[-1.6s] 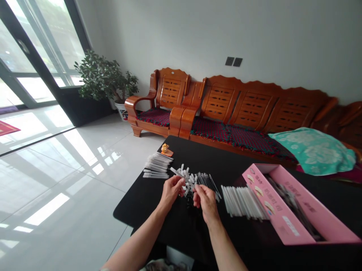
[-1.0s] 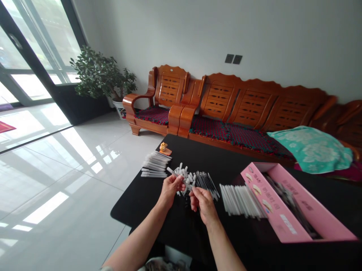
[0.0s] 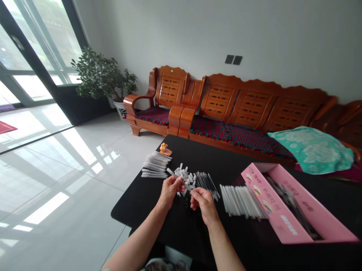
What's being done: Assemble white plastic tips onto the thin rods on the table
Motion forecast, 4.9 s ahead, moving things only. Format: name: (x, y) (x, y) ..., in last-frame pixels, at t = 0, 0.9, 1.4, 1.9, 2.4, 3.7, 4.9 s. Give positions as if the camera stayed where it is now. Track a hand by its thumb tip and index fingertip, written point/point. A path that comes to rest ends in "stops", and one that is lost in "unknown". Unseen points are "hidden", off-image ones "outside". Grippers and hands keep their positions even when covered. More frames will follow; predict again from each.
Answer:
white pen barrel: (175, 175) (175, 175) (171, 174) (171, 175) (162, 171) (187, 190) (196, 196)
left hand: (183, 177)/(183, 181) (183, 177)/(183, 181) (180, 175)/(180, 179) (180, 177)/(180, 180) (163, 166)/(164, 169) (189, 180)/(193, 190) (169, 162)/(171, 165)
right hand: (191, 190)/(191, 194) (193, 188)/(190, 197) (193, 192)/(192, 196) (192, 190)/(190, 194) (211, 192)/(210, 196) (191, 192)/(188, 200) (197, 198)/(193, 203)

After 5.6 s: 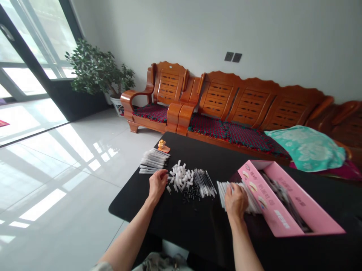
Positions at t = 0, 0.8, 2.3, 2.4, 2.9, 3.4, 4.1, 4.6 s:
white pen barrel: hidden (152, 177) (174, 172) (174, 172) (173, 172) (173, 172) (170, 171) (168, 171)
left hand: (168, 175)/(169, 172) (163, 173)/(165, 174) (180, 173)/(180, 177) (179, 172)/(180, 176) (180, 173)/(179, 177) (180, 173)/(180, 177) (177, 171)/(177, 175) (176, 171)/(176, 175)
right hand: (230, 184)/(229, 184) (204, 190)/(202, 188) (189, 186)/(187, 192) (188, 187)/(187, 191) (190, 185)/(186, 192) (187, 188)/(187, 192) (188, 188)/(187, 194) (192, 184)/(190, 186)

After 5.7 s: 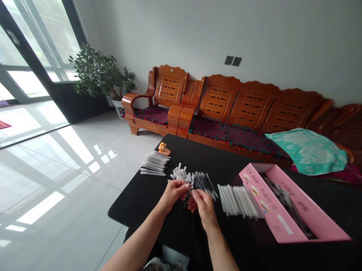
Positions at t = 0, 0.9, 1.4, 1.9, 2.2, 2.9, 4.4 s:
white pen barrel: (180, 185) (186, 184) (185, 191) (190, 193) (209, 197) (219, 192) hidden
left hand: (191, 185)/(191, 187) (186, 177)/(189, 182) (186, 181)/(188, 190) (172, 166)/(174, 167) (180, 183)/(177, 180) (172, 179)/(172, 177) (163, 177)/(165, 177)
right hand: (194, 190)/(189, 195) (189, 186)/(183, 195) (188, 192)/(182, 203) (191, 196)/(188, 201) (210, 196)/(208, 195) (217, 192)/(215, 190) (208, 195)/(206, 192)

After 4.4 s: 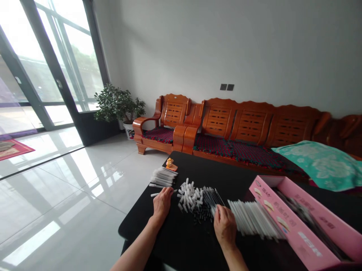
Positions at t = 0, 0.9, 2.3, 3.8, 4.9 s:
white pen barrel: (160, 193) (189, 190) (187, 186) (186, 185) (183, 184)
left hand: (171, 192)/(173, 192) (195, 193)/(198, 189) (191, 185)/(191, 189) (192, 185)/(191, 189) (187, 183)/(188, 187)
right hand: (218, 210)/(216, 206) (205, 200)/(203, 196) (204, 200)/(203, 201) (203, 202)/(201, 201) (207, 201)/(203, 202)

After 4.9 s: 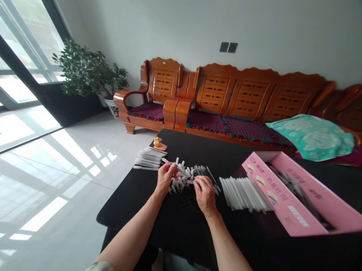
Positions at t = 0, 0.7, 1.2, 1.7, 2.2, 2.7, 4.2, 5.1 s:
white pen barrel: (170, 165) (174, 171) (187, 186) (184, 179) (231, 182) hidden hidden hidden
white pen barrel: hidden hidden hidden hidden hidden hidden (181, 174) (174, 168)
left hand: (176, 164)/(176, 167) (180, 170)/(180, 171) (179, 169)/(184, 171) (174, 164)/(177, 169) (182, 172)/(181, 172) (172, 167)/(173, 168) (182, 170)/(184, 171) (179, 168)/(180, 172)
right hand: (197, 181)/(193, 182) (200, 179)/(197, 176) (185, 178)/(180, 184) (184, 178)/(183, 187) (232, 181)/(230, 182) (225, 176)/(224, 175) (201, 183)/(198, 178) (196, 185)/(192, 184)

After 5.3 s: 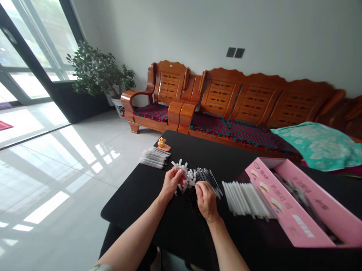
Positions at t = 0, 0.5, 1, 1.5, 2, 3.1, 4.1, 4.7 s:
white pen barrel: (179, 169) (178, 168) (178, 168) (178, 168) (178, 168) (176, 167) (163, 164) (172, 167)
left hand: (183, 170)/(184, 173) (183, 169)/(183, 173) (183, 169)/(183, 172) (182, 169)/(183, 172) (183, 169)/(183, 172) (181, 168)/(181, 171) (168, 163)/(170, 166) (176, 167)/(178, 168)
right hand: (199, 186)/(195, 187) (196, 186)/(194, 188) (197, 187)/(195, 186) (197, 186)/(195, 185) (197, 186)/(195, 186) (197, 186)/(195, 186) (211, 188)/(207, 190) (245, 204)/(242, 207)

